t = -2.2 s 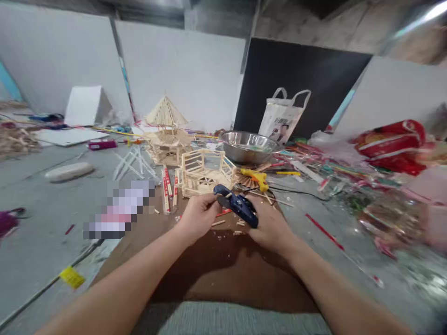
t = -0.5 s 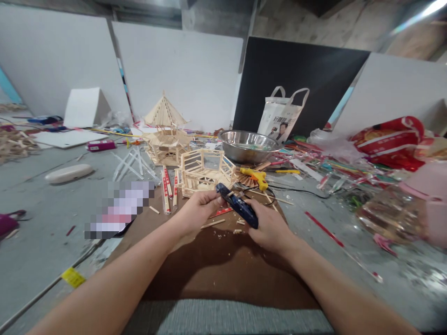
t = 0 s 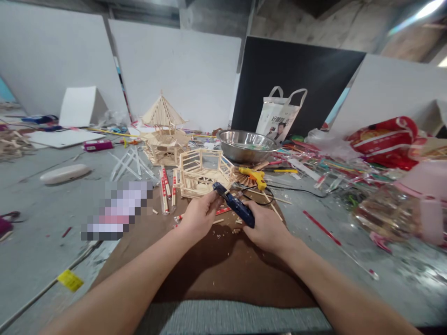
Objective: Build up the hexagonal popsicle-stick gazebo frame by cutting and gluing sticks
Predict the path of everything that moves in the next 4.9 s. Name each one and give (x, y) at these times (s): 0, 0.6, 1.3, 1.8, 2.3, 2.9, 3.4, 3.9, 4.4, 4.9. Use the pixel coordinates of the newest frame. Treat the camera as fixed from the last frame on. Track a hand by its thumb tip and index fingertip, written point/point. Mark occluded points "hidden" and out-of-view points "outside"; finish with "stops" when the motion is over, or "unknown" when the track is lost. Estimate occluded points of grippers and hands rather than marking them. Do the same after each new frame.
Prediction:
dark blue cutting pliers: (238, 206) (242, 207) (242, 208) (242, 207) (242, 206) (262, 191) (270, 181) (310, 189) (310, 202) (310, 202)
long wooden stick: (272, 206) (272, 206) (272, 206) (272, 206) (272, 206) (272, 206) (272, 206) (272, 206) (272, 206) (292, 211)
short wooden stick: (217, 198) (220, 197) (223, 196) (223, 196) (224, 195) (230, 208) (225, 206) (220, 214) (220, 215) (222, 209)
left hand: (222, 200)/(226, 198) (230, 201)/(228, 210) (226, 200)/(228, 207) (226, 198)/(232, 205) (227, 201)/(224, 213) (224, 214)/(220, 221) (218, 209)/(220, 211) (215, 222)/(211, 221) (214, 221)/(212, 220) (219, 211)/(215, 218)
right hand: (246, 223)/(241, 208) (248, 225)/(239, 205) (245, 225)/(241, 213) (247, 225)/(240, 211) (244, 222)/(242, 214) (262, 202)/(265, 177) (271, 193)/(279, 170) (298, 193)/(324, 187) (285, 188)/(289, 190) (290, 214)/(293, 220)

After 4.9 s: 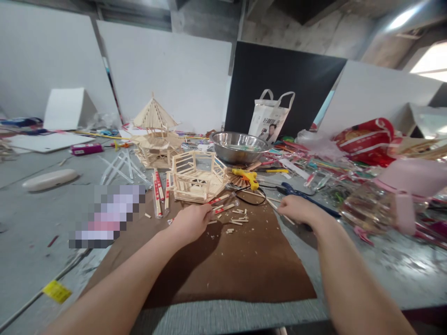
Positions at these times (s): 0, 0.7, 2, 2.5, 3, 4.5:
long wooden stick: (278, 209) (290, 186) (237, 190) (232, 189) (249, 184) (246, 192)
short wooden stick: (215, 210) (218, 202) (226, 213) (225, 211) (222, 207) (205, 189)
left hand: (212, 212)/(209, 219) (221, 205)/(214, 220) (232, 223)/(234, 229) (233, 221)/(239, 228) (227, 215)/(230, 221) (209, 191)/(209, 196)
right hand: (281, 212)/(284, 218) (306, 184)/(285, 178) (229, 208)/(227, 215) (227, 210)/(220, 208) (239, 198)/(236, 198) (246, 217)/(244, 218)

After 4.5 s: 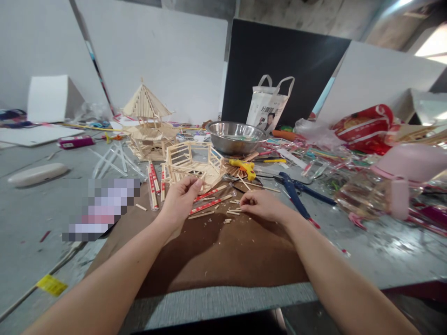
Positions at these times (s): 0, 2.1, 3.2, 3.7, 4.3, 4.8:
dark blue cutting pliers: (296, 192) (304, 170) (233, 198) stops
short wooden stick: (200, 180) (204, 184) (205, 192) stops
short wooden stick: (235, 202) (216, 185) (223, 188) stops
left hand: (204, 182)/(205, 187) (213, 190)/(209, 202) (216, 194)/(215, 205) stops
right hand: (243, 207)/(241, 208) (294, 176)/(304, 169) (242, 213)/(228, 191) stops

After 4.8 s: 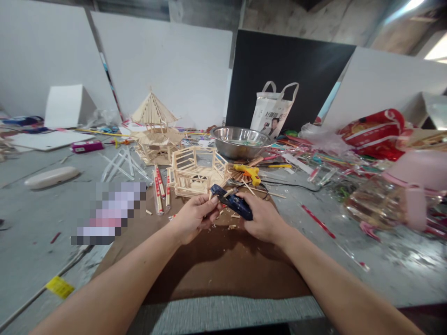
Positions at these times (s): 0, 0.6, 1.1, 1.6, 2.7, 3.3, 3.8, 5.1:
dark blue cutting pliers: (237, 205) (237, 204) (240, 209) (257, 232) hidden (307, 202) stops
hexagonal wooden stick frame: (200, 171) (200, 171) (200, 171) (200, 171) (200, 171) (194, 168) stops
short wooden stick: (210, 195) (209, 194) (207, 193) (217, 199) (215, 196) (202, 188) (202, 190) (214, 194)
left hand: (221, 199)/(220, 210) (221, 198)/(219, 207) (219, 195)/(214, 206) (217, 203)/(214, 213) (210, 202)/(212, 196) (196, 193)/(194, 189) (197, 197)/(193, 198) (216, 199)/(213, 204)
right hand: (246, 218)/(234, 197) (244, 219)/(237, 206) (244, 220)/(243, 219) (257, 244)/(265, 249) unknown

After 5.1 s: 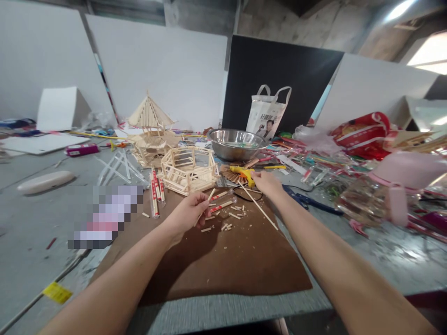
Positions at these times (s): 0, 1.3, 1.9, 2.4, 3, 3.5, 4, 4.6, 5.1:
yellow hot glue gun: (244, 174) (239, 185) (237, 188) (237, 188) (238, 185) (239, 184) (237, 188) stops
short wooden stick: (211, 195) (205, 205) (205, 202) (204, 204) (204, 204) (205, 204) (202, 199) (204, 202) (203, 203)
left hand: (213, 201)/(210, 206) (212, 198)/(208, 202) (210, 198)/(207, 201) (210, 198)/(207, 202) (211, 198)/(208, 203) (212, 198)/(208, 203) (207, 193)/(204, 196) (209, 195)/(208, 198) (210, 195)/(209, 197)
right hand: (252, 173)/(257, 179) (238, 195)/(241, 198) (236, 199)/(240, 199) (236, 199)/(239, 198) (236, 197)/(241, 196) (237, 196)/(243, 196) (236, 198)/(241, 198) (234, 199)/(239, 198) (234, 200)/(235, 196)

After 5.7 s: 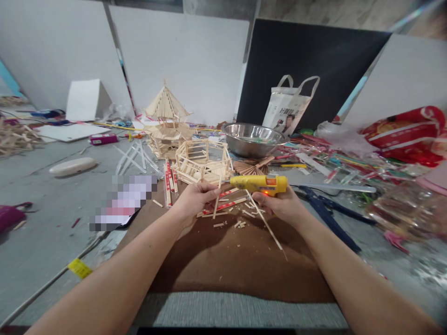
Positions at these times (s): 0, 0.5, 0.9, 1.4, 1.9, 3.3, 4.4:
yellow hot glue gun: (261, 182) (265, 180) (264, 184) (256, 191) (254, 193) stops
short wooden stick: (217, 198) (219, 198) (212, 190) stops
left hand: (225, 191)/(221, 194) (226, 193)/(223, 197) (218, 182)/(216, 185) (216, 181)/(215, 182) stops
right hand: (251, 196)/(256, 195) (254, 189)/(258, 191) (255, 195)/(260, 197) (248, 206)/(244, 198) (248, 208)/(242, 198) (248, 209)/(243, 200) (249, 213)/(243, 202)

